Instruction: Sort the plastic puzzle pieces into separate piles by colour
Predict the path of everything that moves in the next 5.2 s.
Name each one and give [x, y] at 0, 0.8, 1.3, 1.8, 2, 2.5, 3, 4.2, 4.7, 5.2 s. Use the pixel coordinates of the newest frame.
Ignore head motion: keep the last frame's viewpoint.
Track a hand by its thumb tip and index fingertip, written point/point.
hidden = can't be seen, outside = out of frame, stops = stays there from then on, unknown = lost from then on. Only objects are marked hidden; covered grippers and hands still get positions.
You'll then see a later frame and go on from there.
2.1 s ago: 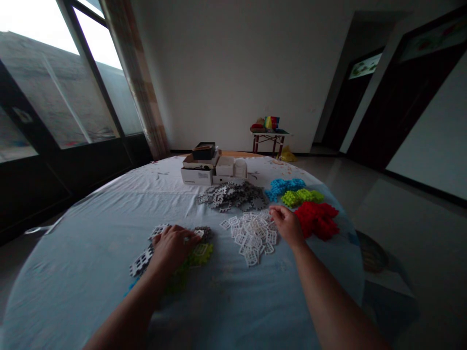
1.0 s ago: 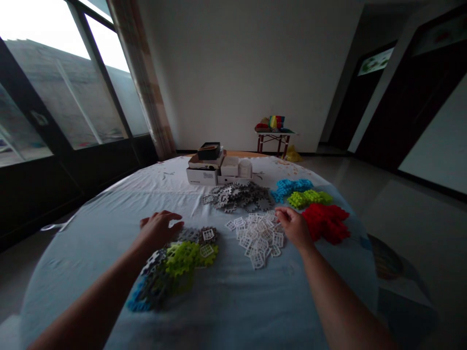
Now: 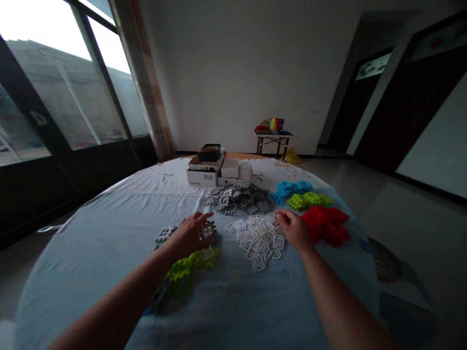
grey square frame piece: [207, 230] [201, 217] hidden hidden hidden hidden hidden hidden hidden hidden
left hand: [210, 240]/[214, 216] [211, 220]/[206, 206] [221, 197]/[212, 186] [208, 228]/[203, 230] [209, 239]/[203, 235] [205, 239]/[202, 235] [207, 235]/[197, 234] [197, 241]/[194, 237] [189, 225]/[187, 231] [231, 211]/[232, 207]

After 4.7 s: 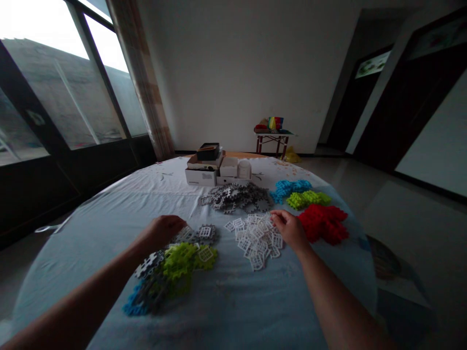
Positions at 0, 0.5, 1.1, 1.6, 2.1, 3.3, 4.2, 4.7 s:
white window lattice piece: [206, 230] [206, 230] [206, 230] [206, 230] [206, 230] [206, 230] [206, 230] [208, 220]
left hand: [186, 224]/[185, 230] [229, 209]/[230, 206] [144, 224]/[146, 221] [147, 228]/[151, 225] [153, 226]/[157, 223] [163, 299]/[167, 242] [164, 220]/[169, 212] [149, 218]/[157, 217]
right hand: [274, 216]/[270, 214] [274, 216]/[271, 214] [262, 224]/[257, 221] [207, 260]/[207, 252] [204, 267]/[200, 253] [248, 229]/[245, 224] [231, 234]/[226, 230] [215, 225]/[209, 223]

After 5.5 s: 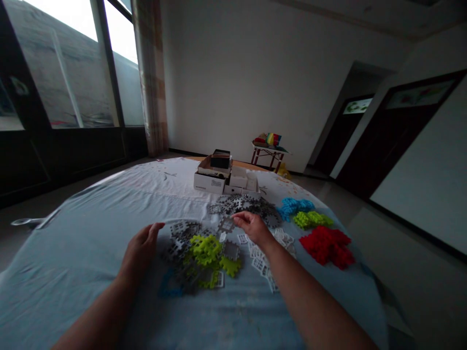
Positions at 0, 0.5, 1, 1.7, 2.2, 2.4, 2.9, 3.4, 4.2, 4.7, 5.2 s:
grey toothed puzzle piece: [227, 225] [240, 203] hidden hidden hidden hidden hidden hidden hidden hidden hidden
solid grey puzzle piece: [231, 250] [231, 250] [231, 250] [231, 250] [231, 250] [231, 246] [231, 209] hidden hidden hidden hidden
solid lime green puzzle piece: [231, 264] [231, 264] [231, 264] [231, 264] [231, 264] [231, 264] [231, 264] [231, 264] [265, 223] [306, 210] hidden
right hand: [235, 219]/[233, 219] [246, 200]/[244, 197] [226, 238]/[226, 233] [248, 220]/[246, 226] [247, 246]/[241, 239] [239, 258]/[230, 251] [238, 211]/[236, 209] [239, 218]/[239, 214] [261, 235]/[260, 214] [306, 211]/[308, 201] [266, 224]/[263, 216]

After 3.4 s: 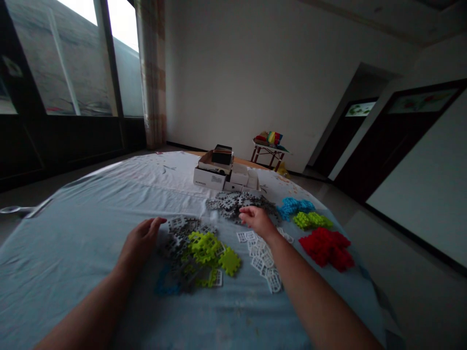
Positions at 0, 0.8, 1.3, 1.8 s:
solid lime green puzzle piece: [230, 261] [262, 222] [305, 212] hidden
right hand: [240, 216]/[239, 212] [261, 234]/[262, 213] [306, 211]/[309, 202] [267, 223]/[264, 215]

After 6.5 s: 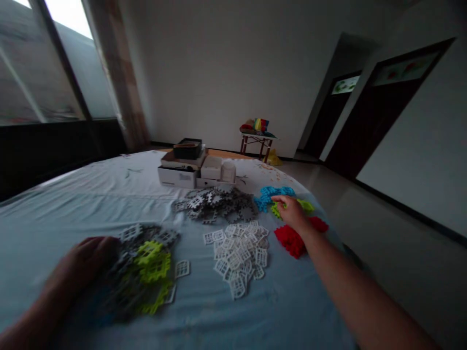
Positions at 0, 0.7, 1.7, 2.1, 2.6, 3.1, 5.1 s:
grey toothed puzzle piece: [168, 236] [170, 241] [191, 207] hidden hidden hidden hidden
lime green window puzzle piece: [150, 253] [150, 253] [150, 253] [150, 253] [149, 257] [164, 245] [234, 205]
left hand: [111, 242]/[115, 245] [121, 247]/[125, 247] [117, 242]/[124, 244] [115, 242]/[122, 245] stops
right hand: [278, 204]/[269, 199] [172, 250]/[162, 241] [197, 211]/[193, 206] [168, 255]/[160, 245] [168, 257]/[165, 254] [177, 231]/[177, 228] [242, 199]/[240, 199]

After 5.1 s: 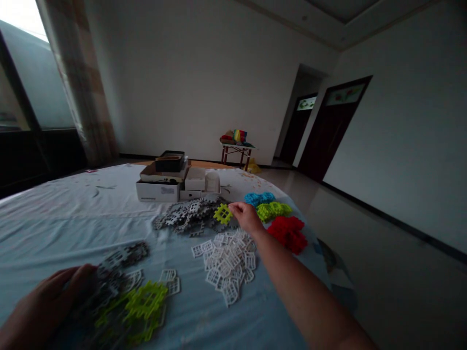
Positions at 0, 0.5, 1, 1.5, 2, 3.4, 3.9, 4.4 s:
lime green window puzzle piece: [223, 214] [278, 203] hidden hidden hidden hidden hidden hidden
white window lattice piece: [168, 276] [168, 276] [168, 276] [171, 279] [206, 245] hidden hidden hidden
lime green window puzzle piece: [147, 298] [147, 298] [147, 298] [147, 298] [147, 298] [147, 298] [151, 298] [183, 256]
right hand: [230, 208]/[228, 207] [283, 200]/[280, 202] [263, 201]/[261, 197] [172, 289]/[166, 280] [207, 241]/[201, 241] [232, 237]/[226, 232] [222, 248]/[217, 246] [206, 270]/[207, 242]

